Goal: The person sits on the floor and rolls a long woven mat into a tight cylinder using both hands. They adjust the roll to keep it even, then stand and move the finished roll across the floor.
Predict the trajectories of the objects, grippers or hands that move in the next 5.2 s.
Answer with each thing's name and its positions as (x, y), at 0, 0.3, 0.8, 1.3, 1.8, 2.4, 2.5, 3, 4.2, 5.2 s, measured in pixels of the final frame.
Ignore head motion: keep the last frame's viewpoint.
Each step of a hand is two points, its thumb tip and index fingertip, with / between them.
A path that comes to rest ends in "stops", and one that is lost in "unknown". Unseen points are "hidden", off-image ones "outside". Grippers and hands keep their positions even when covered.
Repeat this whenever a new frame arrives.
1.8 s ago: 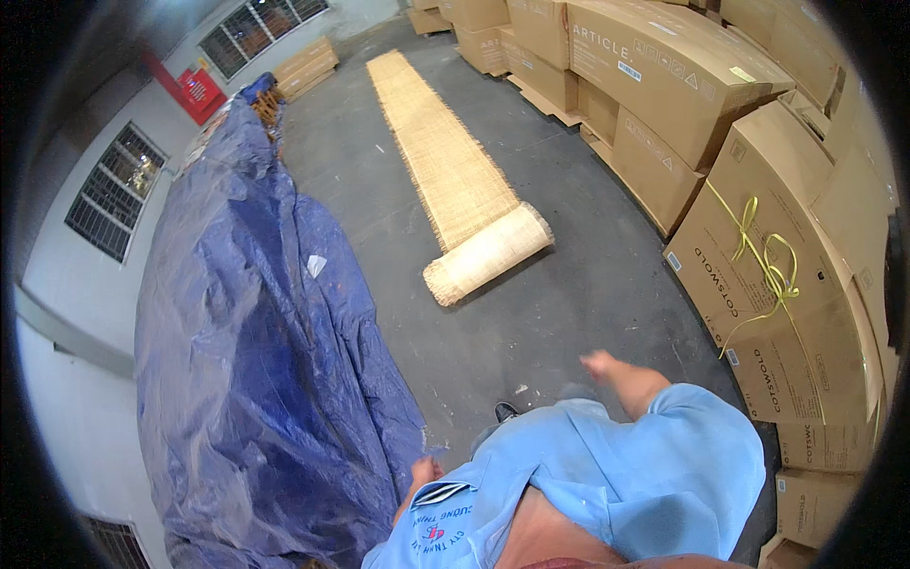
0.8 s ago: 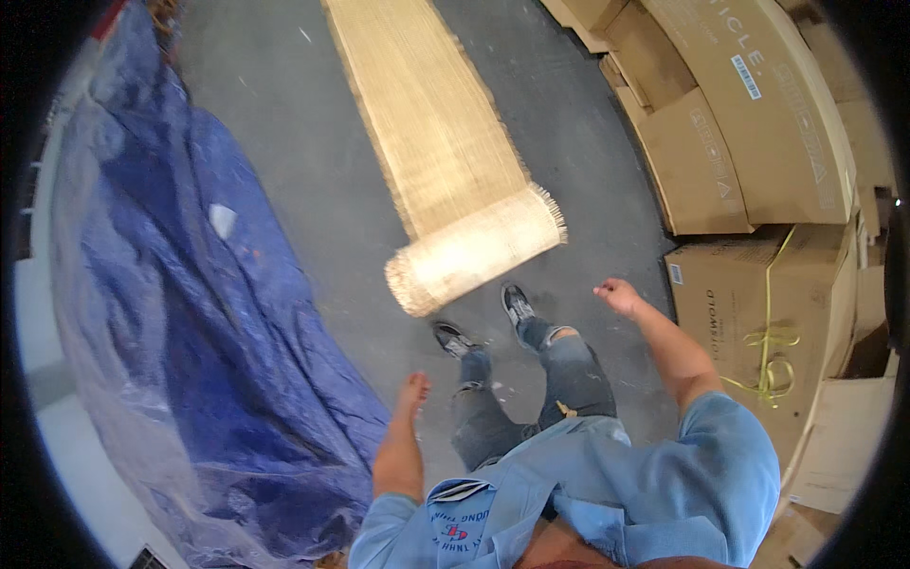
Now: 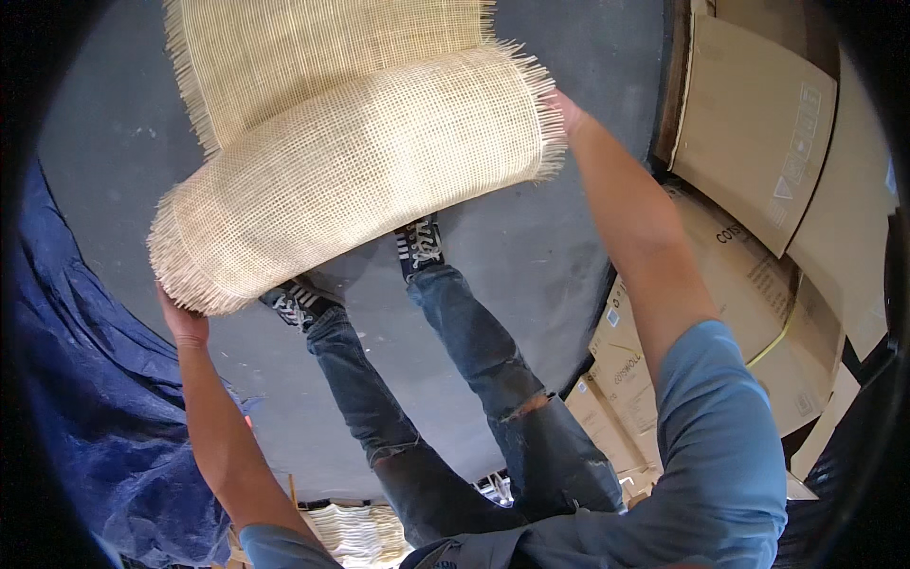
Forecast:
woven cane mat roll: (358, 164) (410, 172) (389, 145) (393, 162) (402, 152) (403, 153) (414, 138) (421, 141) (400, 113) (406, 76)
left hand: (157, 286)/(176, 268) (209, 270)/(232, 255) (178, 246)/(218, 222) (211, 238)/(247, 224) (239, 229)/(263, 216) (248, 232)/(284, 224) (258, 212)/(300, 206) (263, 220)/(310, 221) (248, 156)/(250, 175) (241, 42)/(212, 78)
right hand: (511, 89)/(492, 101) (588, 153)/(570, 154) (592, 108)/(589, 119) (544, 154)/(573, 123) (318, 305)/(323, 296) (316, 302)/(324, 301) (295, 286)/(303, 289) (310, 295)/(318, 294) (510, 105)/(492, 129) (521, 34)/(467, 58)

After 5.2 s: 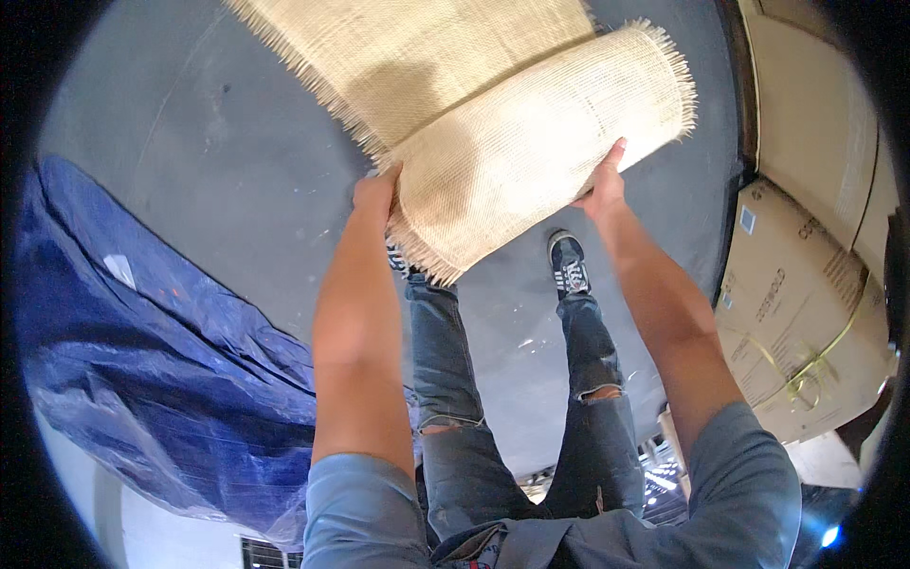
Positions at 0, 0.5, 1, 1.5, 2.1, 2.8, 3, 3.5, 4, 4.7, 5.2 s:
woven cane mat roll: (526, 142) (487, 44) outside stops
left hand: (400, 163)/(378, 186) (348, 284)/(341, 288) (452, 485)/(478, 488) (613, 549)/(584, 537) outside outside outside unknown
right hand: (617, 139)/(580, 151) (509, 71)/(523, 53) (632, 246)/(623, 233) (864, 141)/(854, 152) (874, 274)/(849, 241) (843, 300)/(827, 285) (840, 264)/(822, 258) unknown

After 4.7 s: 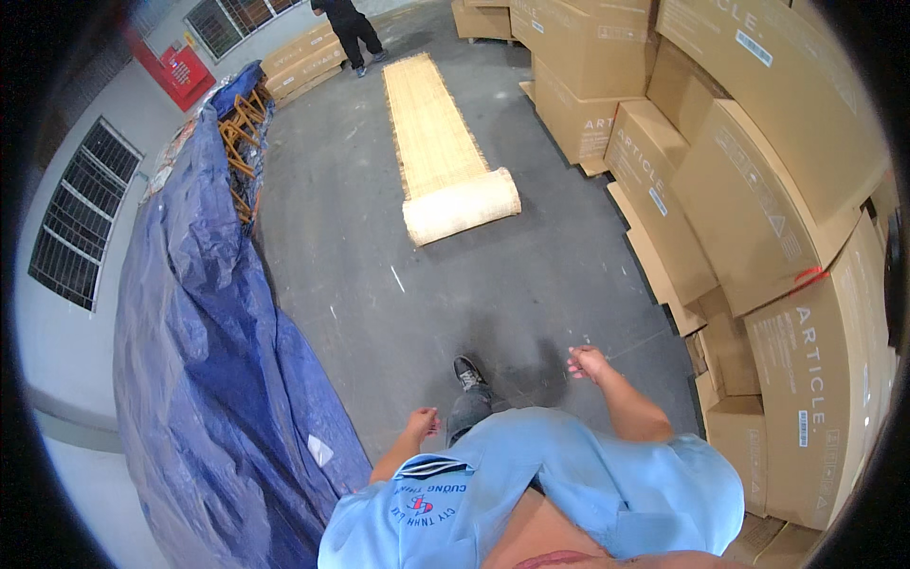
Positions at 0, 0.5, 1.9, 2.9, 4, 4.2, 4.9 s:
left hand: (443, 403)/(444, 409) (364, 328)/(367, 337) (335, 140)/(339, 145) (366, 92)/(368, 98) (362, 34)/(363, 38) stops
right hand: (567, 350)/(568, 354) (528, 305)/(534, 315) (445, 114)/(450, 120) (447, 90)/(453, 96) (433, 52)/(436, 56) (419, 49)/(422, 53) (416, 34)/(417, 38)

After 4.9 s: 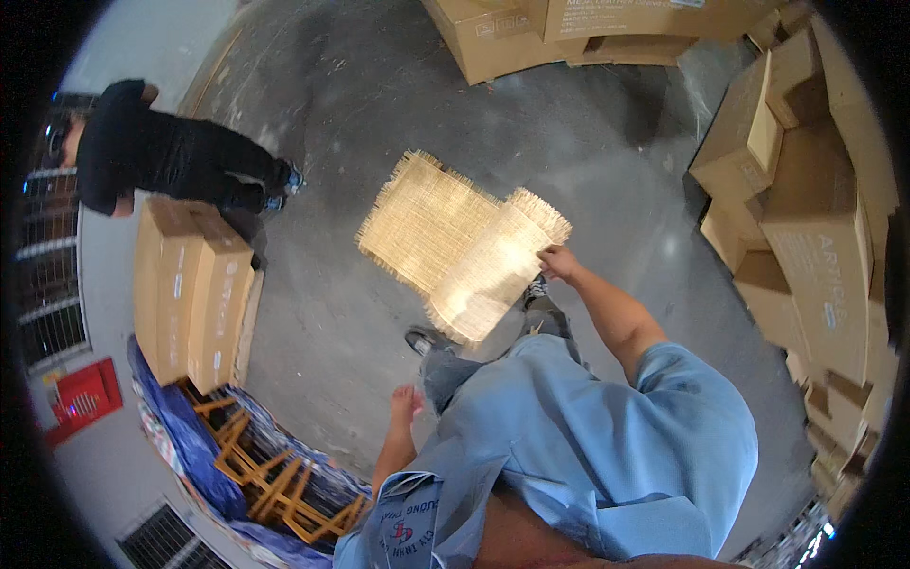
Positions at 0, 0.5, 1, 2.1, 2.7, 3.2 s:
woven cane mat roll: (486, 263) (486, 263) (490, 275) (431, 231) (512, 230) (574, 239)
left hand: (413, 372)/(416, 371) (378, 248)/(374, 250) (383, 220)/(369, 212) (381, 205)/(382, 218) (443, 250)/(434, 220) (438, 256)/(443, 215)
right hand: (534, 252)/(536, 256) (536, 324)/(538, 333) (555, 284)/(547, 286) (475, 222)/(459, 229) (521, 235)/(507, 242) (570, 247)/(547, 249)

